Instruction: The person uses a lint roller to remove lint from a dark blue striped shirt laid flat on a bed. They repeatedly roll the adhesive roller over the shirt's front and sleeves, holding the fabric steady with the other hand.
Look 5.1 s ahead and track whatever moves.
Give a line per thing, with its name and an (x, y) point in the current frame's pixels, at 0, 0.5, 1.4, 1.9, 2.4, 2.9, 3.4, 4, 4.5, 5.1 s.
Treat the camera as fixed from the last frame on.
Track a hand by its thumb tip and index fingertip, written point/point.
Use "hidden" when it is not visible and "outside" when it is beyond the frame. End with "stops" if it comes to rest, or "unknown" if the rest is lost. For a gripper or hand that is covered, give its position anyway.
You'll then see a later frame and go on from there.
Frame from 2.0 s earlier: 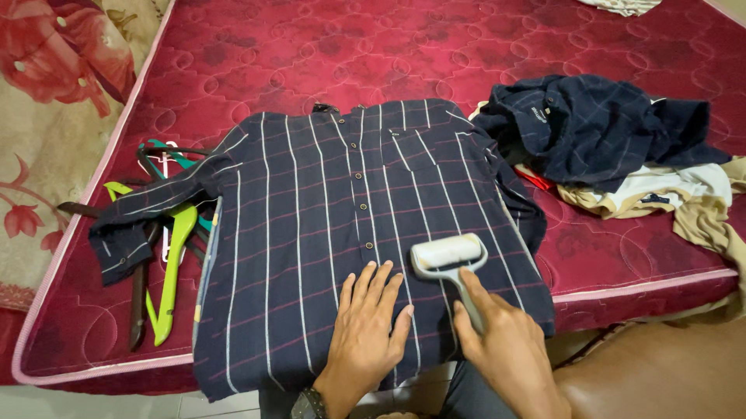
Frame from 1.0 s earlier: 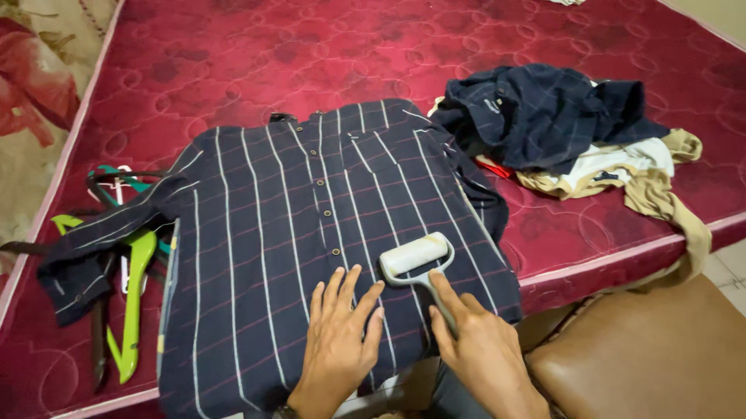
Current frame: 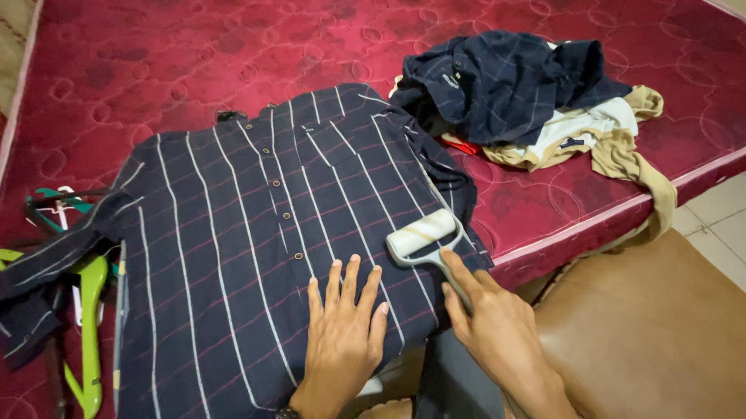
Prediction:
white lint roller with grey handle: (424, 240) (444, 266) (449, 273) (451, 286) (402, 267) (424, 305) (377, 273) (391, 290) (358, 274) (352, 279)
left hand: (383, 309)/(374, 269) (385, 308)/(374, 269) (385, 310)/(373, 273) (375, 319)/(364, 281) (370, 321)/(347, 276) (346, 323)/(334, 282) (346, 326)/(325, 284) (337, 333)/(325, 296) (337, 345)/(316, 305) (326, 345)/(317, 317)
right hand: (447, 290)/(446, 249) (469, 317)/(467, 272) (474, 328)/(472, 285) (484, 345)/(475, 294) (435, 321)/(430, 278) (471, 359)/(457, 315) (410, 324)/(401, 279) (424, 344)/(414, 292) (386, 328)/(379, 280) (379, 331)/(373, 284)

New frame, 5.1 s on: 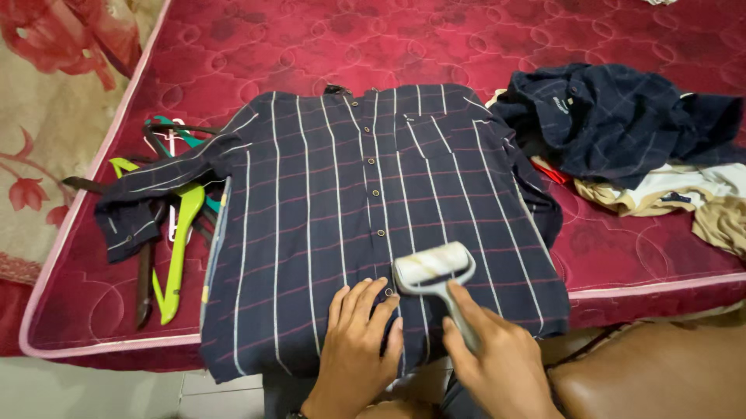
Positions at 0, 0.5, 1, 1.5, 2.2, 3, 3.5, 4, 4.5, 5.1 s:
white lint roller with grey handle: (434, 269) (408, 249) (418, 305) (435, 344) (436, 291) (378, 270) (345, 237) (350, 226) (347, 208) (344, 151)
left hand: (398, 322)/(394, 295) (391, 325)/(383, 300) (371, 311)/(377, 280) (385, 310)/(389, 288) (389, 319)/(380, 284) (356, 316)/(332, 281) (357, 325)/(319, 277) (383, 313)/(357, 251) (350, 240)/(336, 221) (350, 188)/(339, 156)
right hand: (449, 325)/(453, 279) (419, 302)/(424, 263) (442, 375)/(440, 321) (477, 405)/(464, 358) (461, 352)/(463, 307) (393, 321)/(401, 274) (354, 283)/(358, 242) (372, 256)/(362, 227) (369, 267)/(378, 235) (367, 267)/(374, 232)

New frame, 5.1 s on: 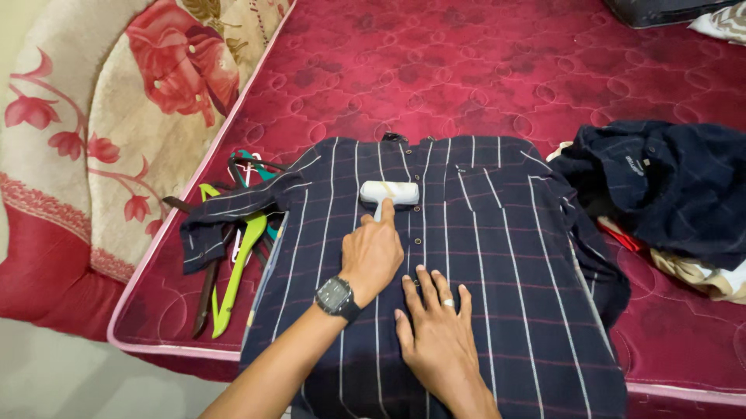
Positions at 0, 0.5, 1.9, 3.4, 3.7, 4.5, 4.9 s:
white lint roller with grey handle: (388, 196) (390, 166) (389, 145) (382, 152) (377, 174) (372, 150) (364, 184)
left hand: (391, 231)/(383, 199) (391, 198)/(385, 167) (391, 169)/(386, 148) (385, 181)/(379, 156) (378, 209)/(371, 179) (374, 186)/(369, 156) (362, 230)/(360, 190)
right hand: (400, 314)/(411, 278) (397, 312)/(405, 273) (404, 208)/(410, 183) stops

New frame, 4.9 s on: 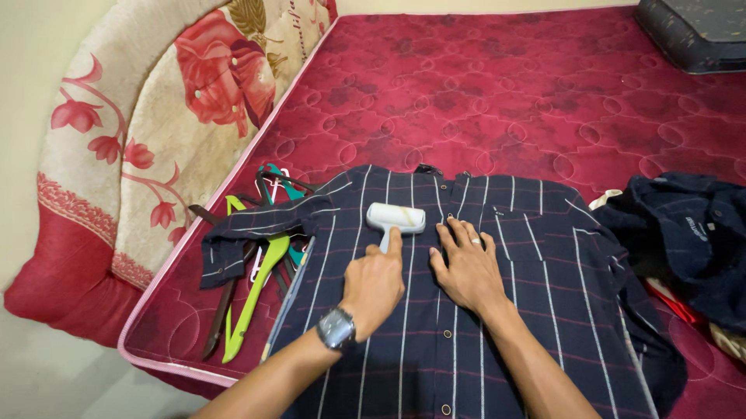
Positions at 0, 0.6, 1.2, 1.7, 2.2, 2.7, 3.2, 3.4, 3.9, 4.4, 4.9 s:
white lint roller with grey handle: (395, 220) (387, 187) (369, 226) (369, 188) (369, 179) (357, 219) (360, 200) (358, 205) (351, 240) (346, 258) (374, 233)
left hand: (390, 269)/(390, 225) (389, 221)/(383, 187) (370, 267)/(365, 227) (372, 217)/(367, 189) (375, 207)/(368, 181) (361, 258)/(353, 223) (361, 230)/(357, 202) (360, 237)/(355, 208) (352, 281)/(344, 245) (343, 300)/(338, 262) (375, 270)/(369, 233)
right hand: (434, 252)/(443, 225) (432, 251)/(441, 225) (432, 253)/(441, 226) (394, 247)/(406, 216) (394, 247)/(406, 217) (392, 250)/(405, 219) (393, 250)/(405, 219) (393, 250)/(405, 219) (383, 271)/(412, 225) (402, 304)/(431, 245) (403, 305)/(432, 245)

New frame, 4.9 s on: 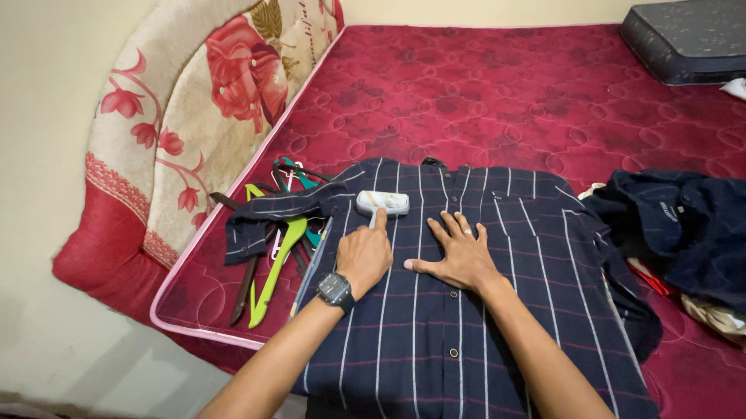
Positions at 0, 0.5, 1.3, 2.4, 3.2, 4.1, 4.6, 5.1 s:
white lint roller with grey handle: (382, 206) (373, 237) (365, 226) (353, 237) (354, 230) (363, 227) (388, 238) (396, 236)
left hand: (383, 238)/(378, 206) (370, 276)/(367, 242) (363, 263)/(359, 231) (354, 277)/(347, 243) (354, 266)/(349, 236) (367, 263)/(358, 233) (388, 279)/(383, 243) (396, 272)/(390, 241)
right hand: (407, 269)/(434, 221) (408, 267)/(434, 219) (407, 269)/(433, 220) (382, 283)/(398, 240) (376, 296)/(398, 240) (393, 312)/(417, 260) (398, 314)/(422, 262) (401, 314)/(422, 263)

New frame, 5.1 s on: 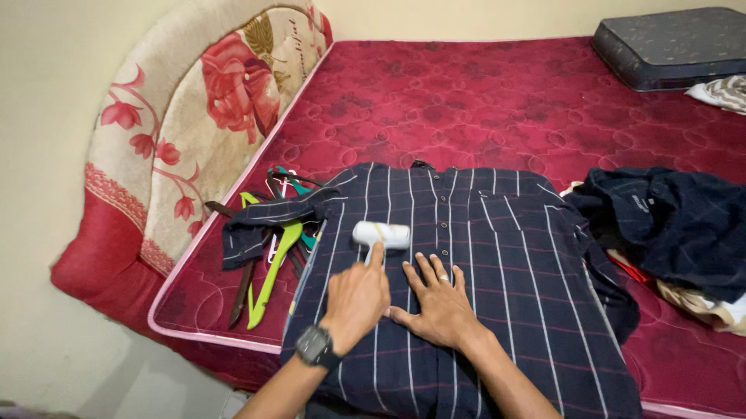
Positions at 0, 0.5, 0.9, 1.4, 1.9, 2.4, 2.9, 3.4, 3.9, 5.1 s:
white lint roller with grey handle: (381, 237) (397, 231) (391, 242) (398, 235) (392, 254) (395, 252) (393, 265) (395, 276) (396, 278) (398, 282)
left hand: (382, 272)/(375, 242) (399, 269)/(394, 234) (396, 275)/(389, 243) (401, 269)/(395, 238) (398, 292)/(391, 258) (401, 293)/(394, 259) (399, 306)/(390, 273) (401, 329)/(392, 286) (402, 331)/(393, 286) (380, 347)/(371, 296)
right hand: (388, 313)/(408, 263) (391, 316)/(411, 266) (413, 293)/(427, 268) (431, 288)/(433, 267) (433, 285)/(436, 268) (414, 299)/(436, 258) (420, 334)/(442, 283) (431, 369)/(444, 288) (427, 373)/(445, 294) (414, 309)/(421, 285)

